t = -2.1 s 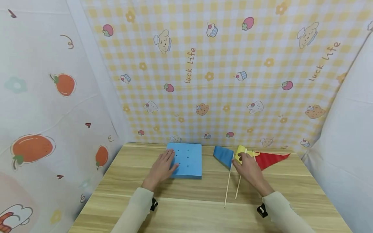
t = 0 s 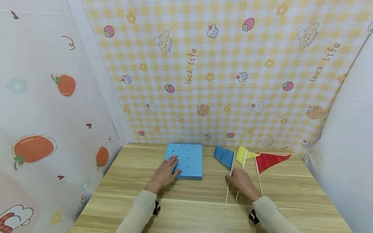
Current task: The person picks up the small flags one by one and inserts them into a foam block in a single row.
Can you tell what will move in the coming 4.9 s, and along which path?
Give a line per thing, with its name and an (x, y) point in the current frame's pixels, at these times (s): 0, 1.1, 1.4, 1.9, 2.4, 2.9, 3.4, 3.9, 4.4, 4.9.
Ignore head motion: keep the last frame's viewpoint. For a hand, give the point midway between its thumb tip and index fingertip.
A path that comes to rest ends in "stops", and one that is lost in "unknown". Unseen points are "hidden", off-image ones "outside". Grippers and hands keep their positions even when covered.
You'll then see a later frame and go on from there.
small blue flag on a wooden stick: (229, 162) (227, 160) (227, 160) (228, 160) (228, 159) (227, 156) (225, 152) (224, 150) (223, 148) (224, 143)
right hand: (229, 181) (231, 183) (231, 183) (230, 182) (229, 180) (228, 176) (228, 173) (228, 169) (228, 167) (226, 165)

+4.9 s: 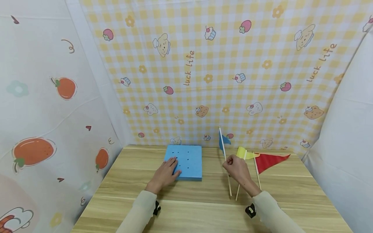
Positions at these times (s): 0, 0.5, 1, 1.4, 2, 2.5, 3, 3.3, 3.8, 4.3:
small blue flag on a wooden stick: (223, 144) (225, 137) (225, 137) (226, 135) (227, 132) (226, 129) (226, 127) (225, 126) (225, 125) (221, 122)
right hand: (226, 165) (223, 162) (222, 160) (222, 157) (221, 153) (220, 150) (220, 147) (219, 146) (218, 144) (215, 142)

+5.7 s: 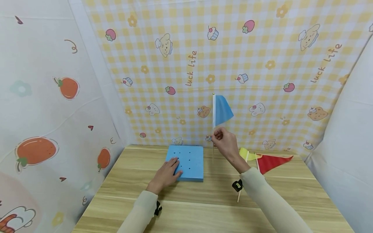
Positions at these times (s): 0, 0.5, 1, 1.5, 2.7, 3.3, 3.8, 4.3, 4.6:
small blue flag on a wooden stick: (218, 118) (215, 117) (211, 117) (209, 117) (203, 117) (202, 117) (200, 117) stops
right hand: (211, 136) (209, 136) (206, 136) (203, 136) (197, 134) (196, 134) (194, 133) stops

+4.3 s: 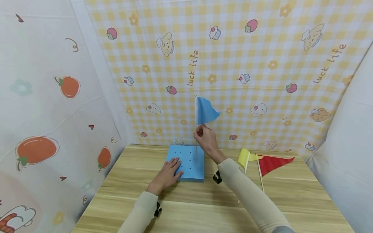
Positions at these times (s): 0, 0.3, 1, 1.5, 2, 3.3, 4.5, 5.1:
small blue flag on a wooden stick: (200, 117) (200, 117) (198, 118) (198, 118) (198, 117) (195, 120) (195, 123) (195, 124)

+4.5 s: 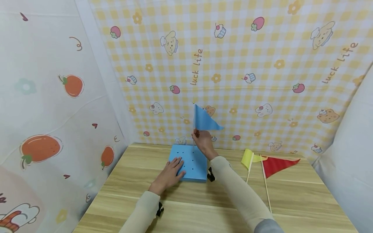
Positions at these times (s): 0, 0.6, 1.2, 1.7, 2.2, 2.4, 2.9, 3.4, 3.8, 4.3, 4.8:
small blue flag on a wooden stick: (198, 123) (198, 124) (198, 126) (197, 128) (193, 128) stops

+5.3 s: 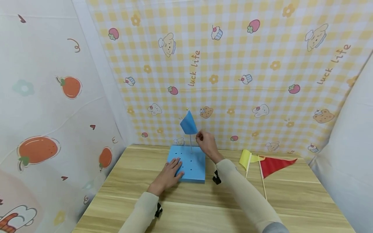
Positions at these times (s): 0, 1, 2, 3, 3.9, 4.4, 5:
right hand: (194, 138) (200, 140) (210, 146) (229, 154) (244, 162) (247, 168) (247, 174)

